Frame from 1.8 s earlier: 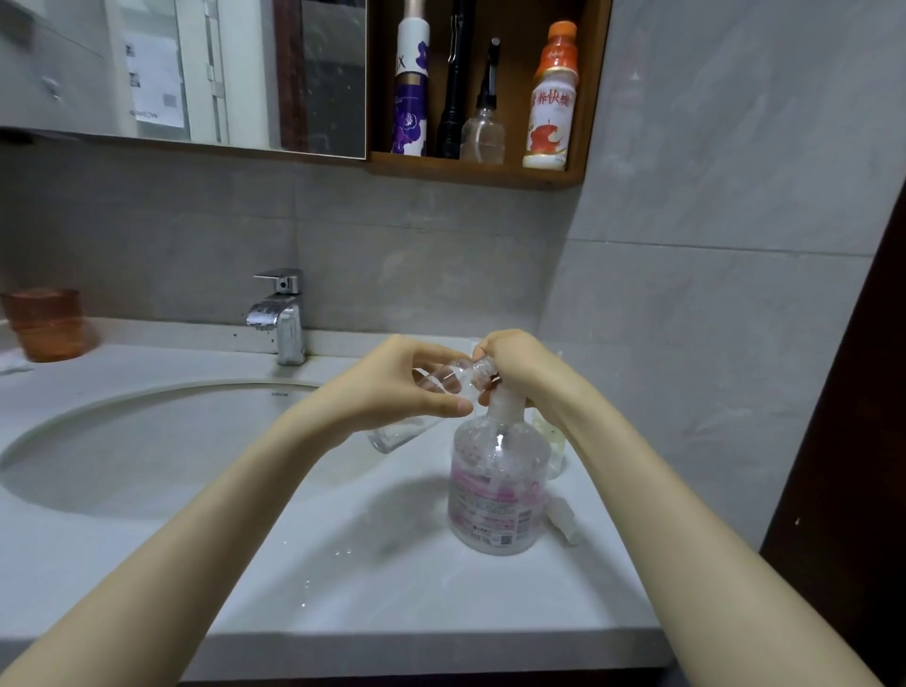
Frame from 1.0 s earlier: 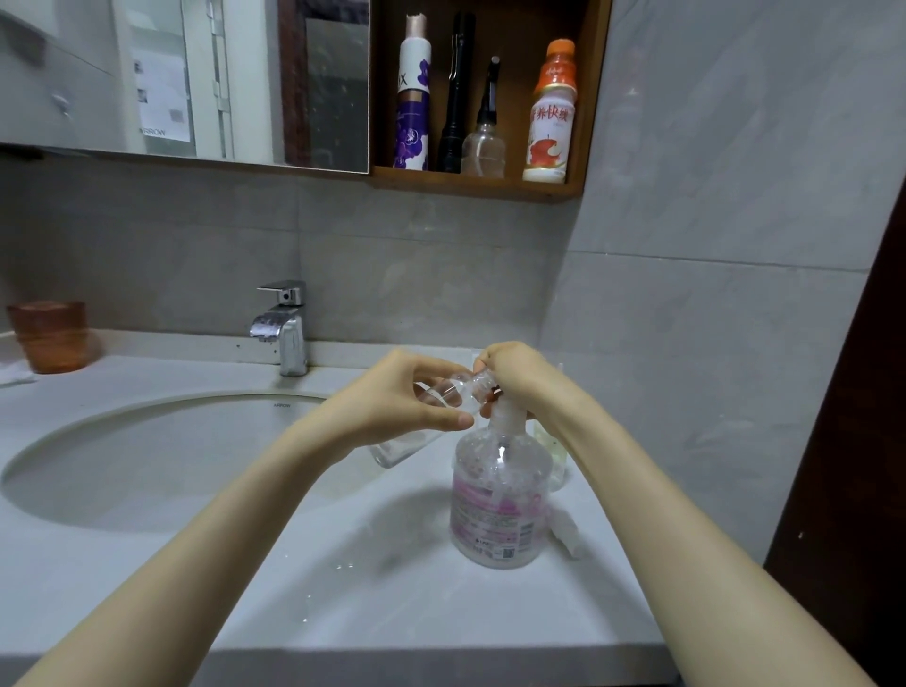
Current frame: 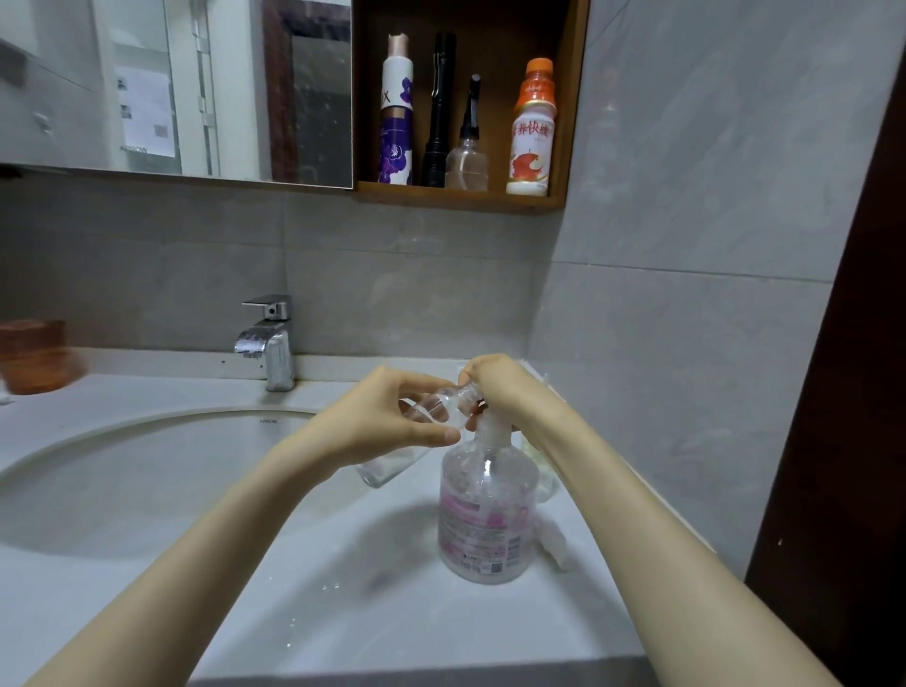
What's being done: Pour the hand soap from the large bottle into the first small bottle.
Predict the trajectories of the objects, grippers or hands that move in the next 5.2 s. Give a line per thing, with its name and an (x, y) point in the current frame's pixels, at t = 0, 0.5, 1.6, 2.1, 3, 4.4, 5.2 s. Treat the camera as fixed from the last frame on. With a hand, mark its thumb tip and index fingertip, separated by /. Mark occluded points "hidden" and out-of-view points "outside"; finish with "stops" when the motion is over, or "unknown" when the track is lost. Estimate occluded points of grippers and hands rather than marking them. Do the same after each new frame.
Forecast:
small clear plastic bottle: (415, 436) (414, 432) (412, 434) (412, 439) (412, 441) (408, 433) (409, 414)
right hand: (467, 378)/(462, 381) (472, 389)/(467, 395) (472, 373)/(463, 380) (466, 378)/(462, 381) (468, 382)/(461, 383) (474, 393)/(459, 400) (476, 386)/(453, 403)

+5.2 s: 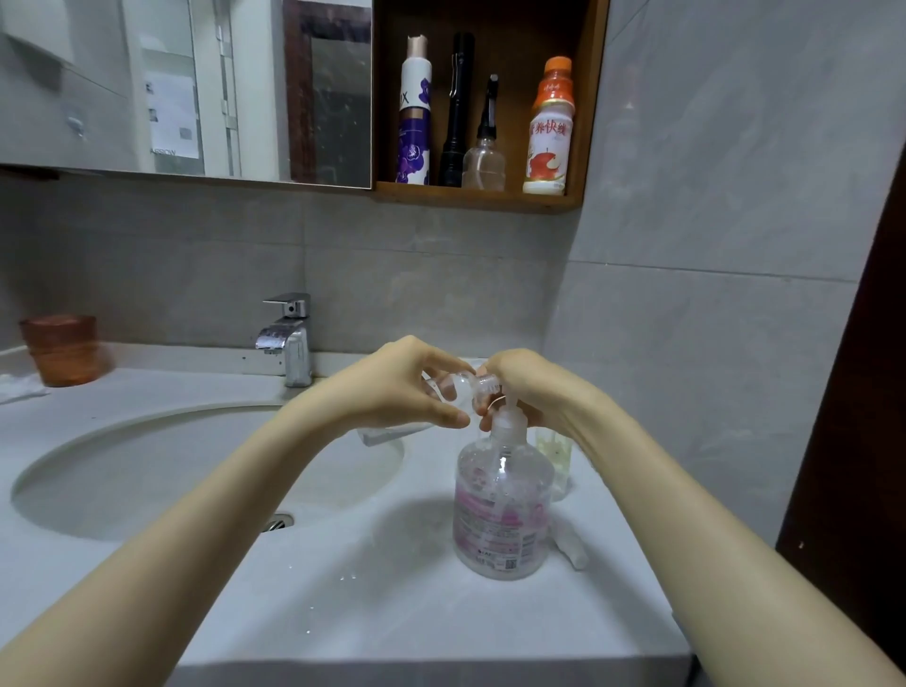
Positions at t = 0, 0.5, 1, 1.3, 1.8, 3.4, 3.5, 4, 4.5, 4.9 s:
right hand: (493, 383)/(470, 399) (486, 389)/(472, 395) (487, 377)/(481, 382) (484, 381)/(478, 386) (489, 392)/(469, 399) (483, 379)/(477, 383) (483, 381)/(478, 385) (488, 393)/(475, 397) (482, 379)/(477, 384) (494, 385)/(479, 385)

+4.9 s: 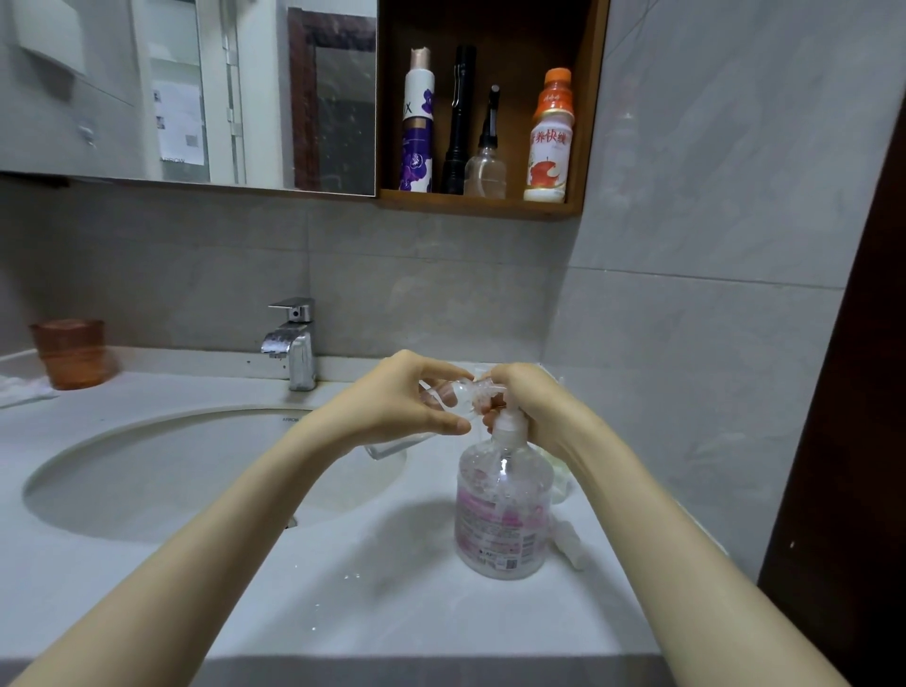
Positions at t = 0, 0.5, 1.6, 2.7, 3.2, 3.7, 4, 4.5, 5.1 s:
right hand: (494, 387)/(479, 386) (485, 377)/(481, 382) (486, 382)/(482, 386) (484, 381)/(480, 390) (487, 385)/(480, 393) (492, 374)/(472, 401) (496, 381)/(472, 402) (493, 376)/(480, 408) (496, 383)/(480, 398)

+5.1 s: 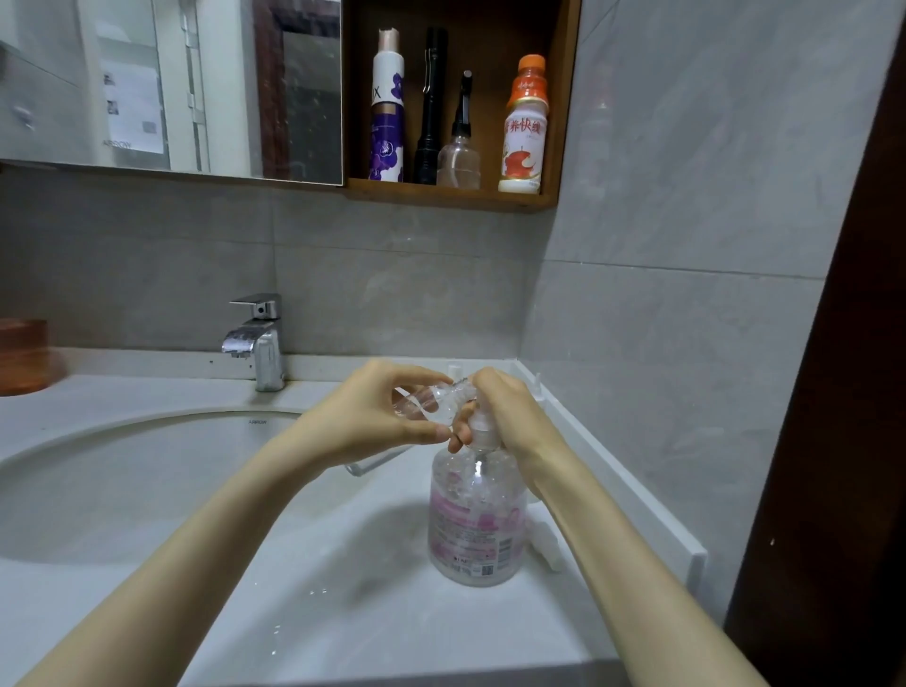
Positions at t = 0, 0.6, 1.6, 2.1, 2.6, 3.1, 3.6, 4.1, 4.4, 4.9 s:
left hand: (450, 434)/(461, 383) (456, 432)/(465, 380) (457, 433)/(462, 382) (458, 430)/(468, 381) (455, 433)/(464, 385) (457, 433)/(465, 390) (456, 435)/(459, 380) (455, 435)/(453, 378) (441, 436)/(452, 385) (443, 444)/(461, 405)
right hand: (472, 383)/(455, 399) (468, 375)/(451, 412) (468, 366)/(451, 407) (470, 372)/(444, 398) (469, 374)/(462, 392) (476, 373)/(455, 408) (478, 380)/(470, 388) (473, 376)/(468, 372) (478, 343)/(460, 345) (459, 396)/(447, 410)

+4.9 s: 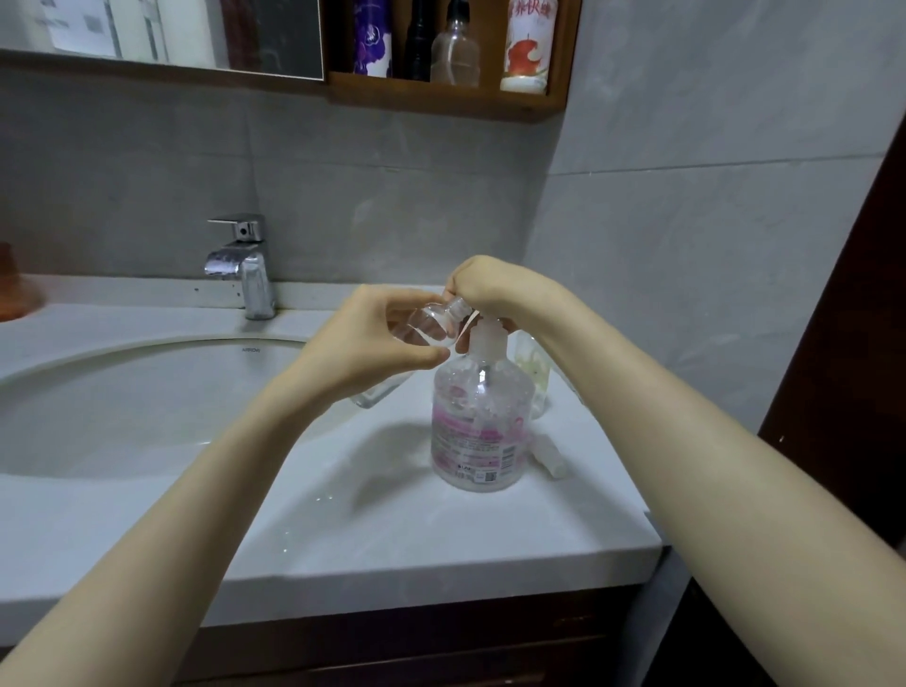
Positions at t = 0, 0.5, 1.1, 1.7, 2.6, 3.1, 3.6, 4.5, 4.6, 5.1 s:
small clear plastic bottle: (411, 353) (407, 346) (419, 354) (422, 344) (425, 348) (420, 342) (427, 355) (425, 362) (425, 364) (421, 354)
left hand: (443, 356)/(462, 312) (440, 359)/(454, 329) (442, 366)/(437, 337) (442, 357)/(433, 331) (444, 361)/(444, 335) (445, 354)/(444, 329) (443, 364)/(447, 340) (448, 363)/(445, 348) (446, 368)/(446, 350) (448, 360)/(445, 335)
right hand: (457, 311)/(445, 326) (457, 310)/(444, 334) (442, 337)/(445, 344) (441, 323)/(441, 338) (456, 324)/(454, 337) (459, 307)/(444, 328) (439, 318)/(435, 326) (450, 330)/(440, 339) (446, 338)/(440, 344) (463, 297)/(444, 323)

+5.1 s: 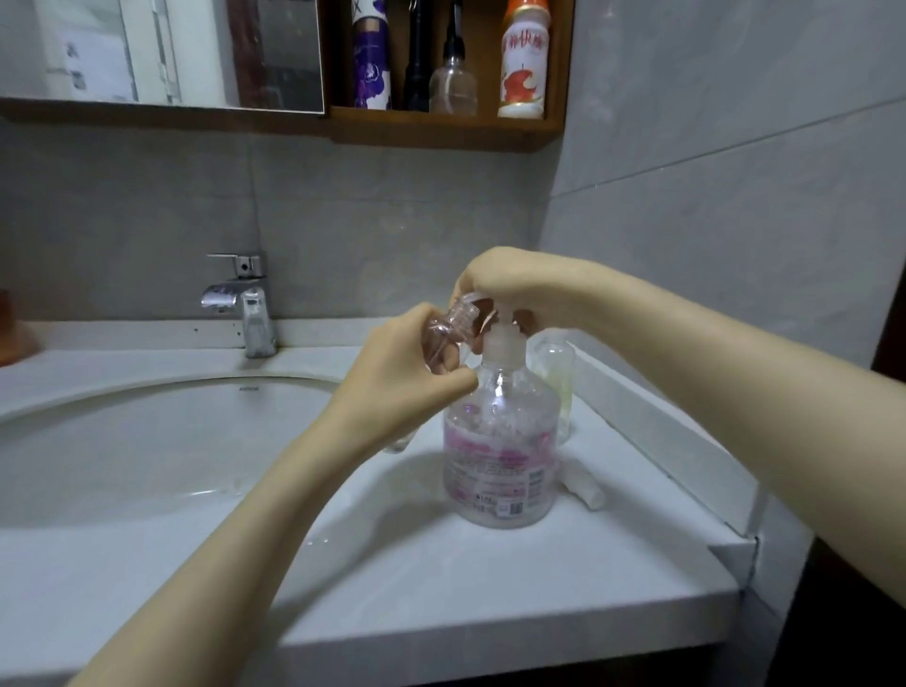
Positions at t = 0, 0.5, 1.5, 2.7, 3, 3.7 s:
right hand: (475, 303)/(457, 331) (478, 302)/(455, 325) (466, 307)/(458, 329) (463, 324)/(468, 338) (468, 320)/(470, 337) (460, 324)/(468, 338)

